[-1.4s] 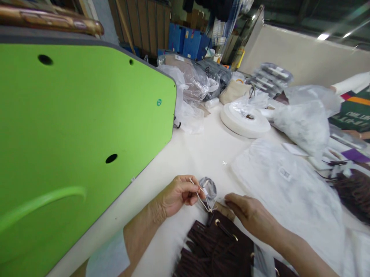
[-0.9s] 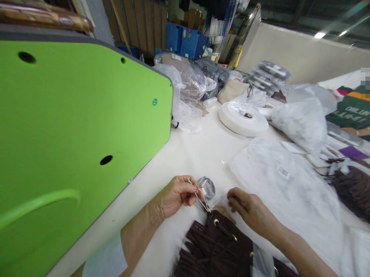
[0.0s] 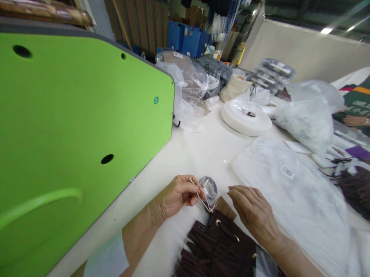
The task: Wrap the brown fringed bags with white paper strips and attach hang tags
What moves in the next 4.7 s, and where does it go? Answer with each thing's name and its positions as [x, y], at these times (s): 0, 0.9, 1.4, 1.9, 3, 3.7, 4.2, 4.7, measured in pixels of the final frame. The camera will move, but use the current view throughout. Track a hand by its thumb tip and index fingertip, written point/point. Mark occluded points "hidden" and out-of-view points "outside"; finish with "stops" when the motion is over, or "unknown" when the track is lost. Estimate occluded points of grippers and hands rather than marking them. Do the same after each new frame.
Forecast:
brown hang tag with white string: [225, 209] [224, 208] [223, 210] [234, 208] [204, 230] [193, 210] [174, 215] [154, 207]
left hand: [201, 190]/[198, 190] [201, 190]/[198, 189] [200, 189]/[197, 189] [201, 188]/[197, 189] [209, 246]/[198, 229] [210, 276]/[207, 250] [171, 246]/[172, 229] [141, 222]/[143, 204]
right hand: [235, 198]/[226, 194] [225, 189]/[226, 195] [224, 206]/[227, 214] [231, 197]/[235, 206] [210, 239]/[203, 241] [202, 213]/[198, 223] [220, 240]/[215, 231] [216, 192]/[204, 182]

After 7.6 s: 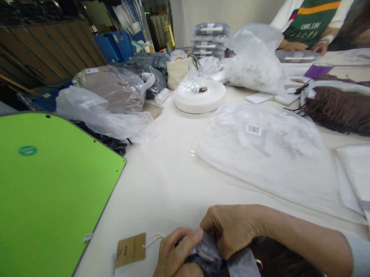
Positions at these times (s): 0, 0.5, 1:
brown fringed bag with white paper strip: [263, 262] [260, 269] [267, 276]
coiled strap in clear wrap: [206, 249] [218, 267] hidden
right hand: [226, 259]/[216, 258] [220, 251]/[205, 260] [219, 248]/[212, 259]

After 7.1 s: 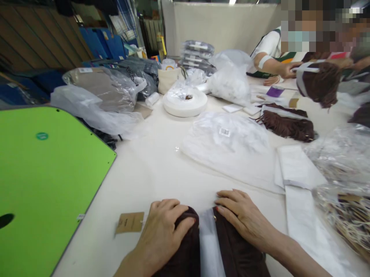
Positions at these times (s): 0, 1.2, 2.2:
brown fringed bag with white paper strip: [210, 246] outside outside
left hand: [188, 216]/[191, 211] [193, 265]/[199, 259] outside
right hand: [217, 209]/[211, 207] [224, 258]/[212, 238] outside

